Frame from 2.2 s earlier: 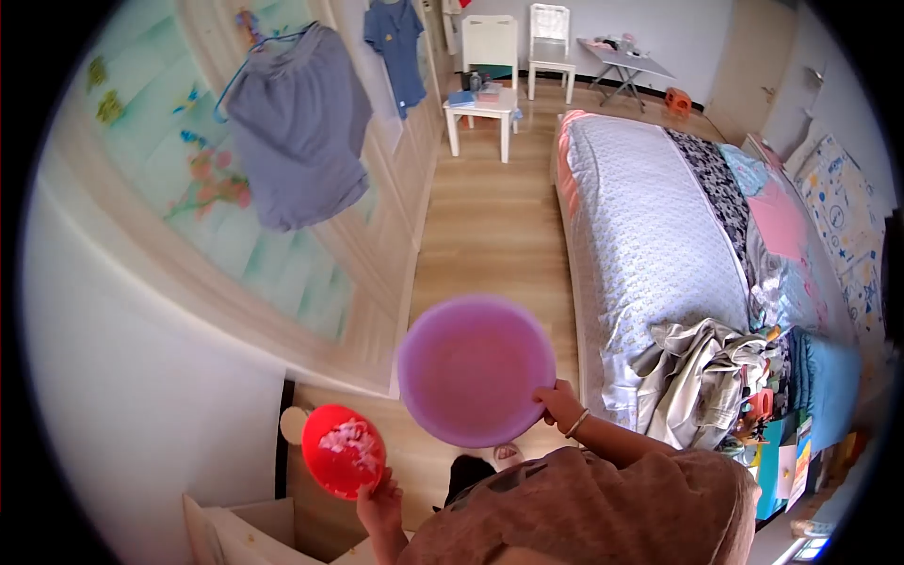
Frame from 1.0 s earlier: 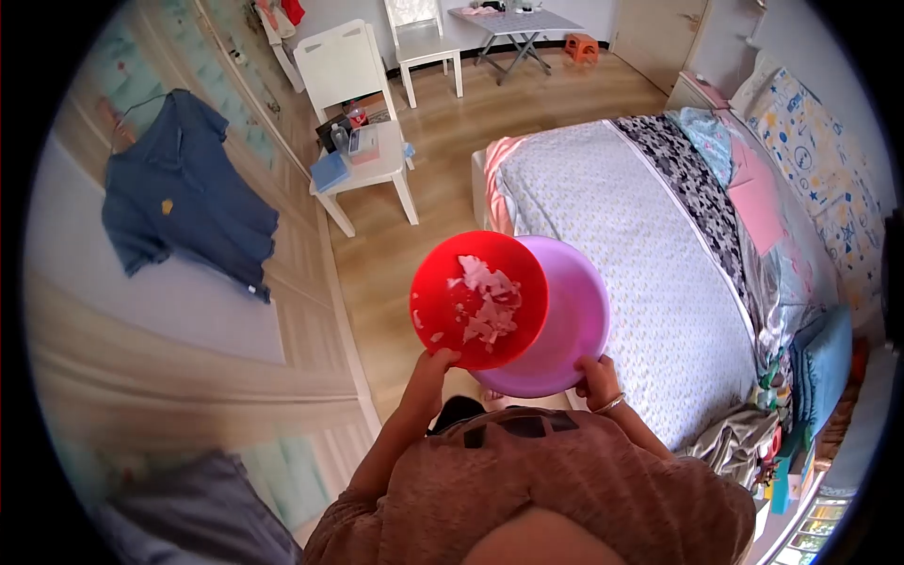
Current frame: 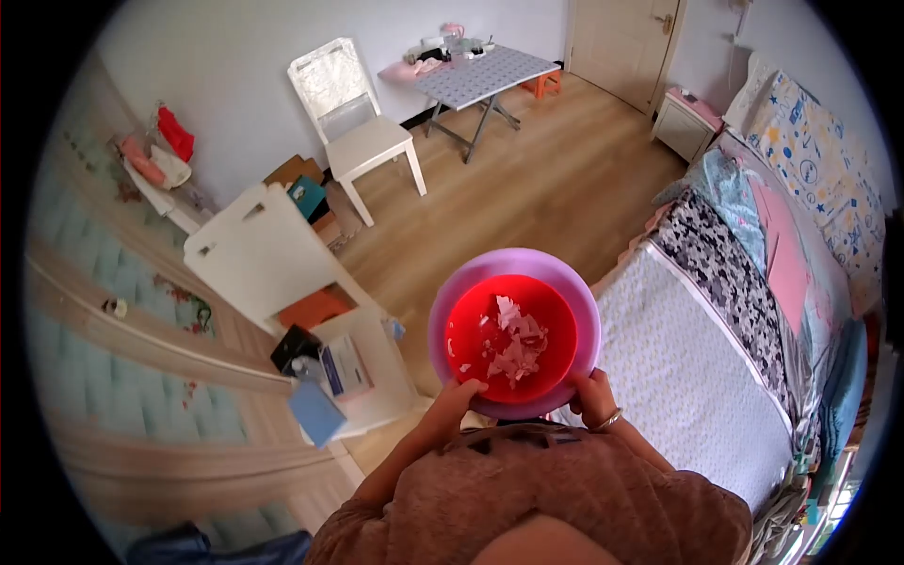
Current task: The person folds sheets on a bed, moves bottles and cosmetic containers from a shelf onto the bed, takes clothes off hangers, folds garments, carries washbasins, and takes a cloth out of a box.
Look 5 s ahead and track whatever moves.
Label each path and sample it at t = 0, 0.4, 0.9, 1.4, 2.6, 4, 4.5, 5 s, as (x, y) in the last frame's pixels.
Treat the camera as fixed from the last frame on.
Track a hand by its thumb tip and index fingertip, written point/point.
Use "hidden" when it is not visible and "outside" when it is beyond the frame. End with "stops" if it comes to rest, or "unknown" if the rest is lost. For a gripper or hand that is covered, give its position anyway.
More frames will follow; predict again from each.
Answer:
red basin with scraps: (511, 338) (495, 185) (505, 100) (516, 59) (491, 41) hidden hidden hidden
purple washbasin: (514, 332) (479, 101) (489, 34) (509, 8) (508, 18) hidden hidden hidden
left hand: (481, 383)/(488, 376) (467, 208)/(475, 213) (484, 103)/(490, 110) (504, 65)/(508, 70) (496, 60)/(495, 62) (538, 162)/(542, 153) (503, 228)/(502, 227) (492, 347)/(493, 330)
right hand: (572, 373)/(567, 382) (538, 218)/(536, 228) (531, 119)/(527, 124) (541, 74)/(541, 76) (534, 56)/(536, 56) (478, 124)/(480, 124) (398, 196)/(403, 198) (408, 330)/(413, 332)

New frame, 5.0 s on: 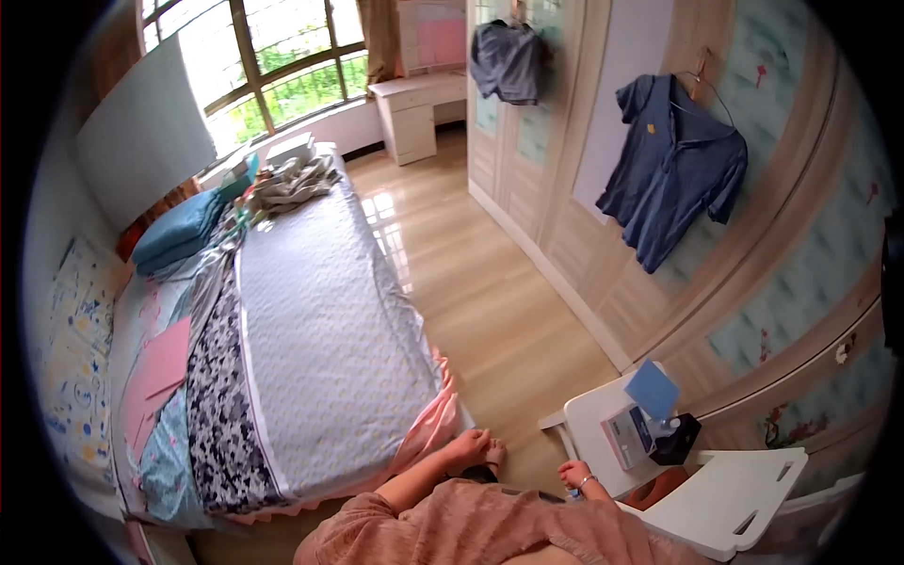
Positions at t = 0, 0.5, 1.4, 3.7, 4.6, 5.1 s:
left hand: (490, 431)/(486, 450) (538, 303)/(542, 285) outside outside outside outside
right hand: (566, 470)/(562, 468) (584, 437)/(580, 435) outside outside outside outside

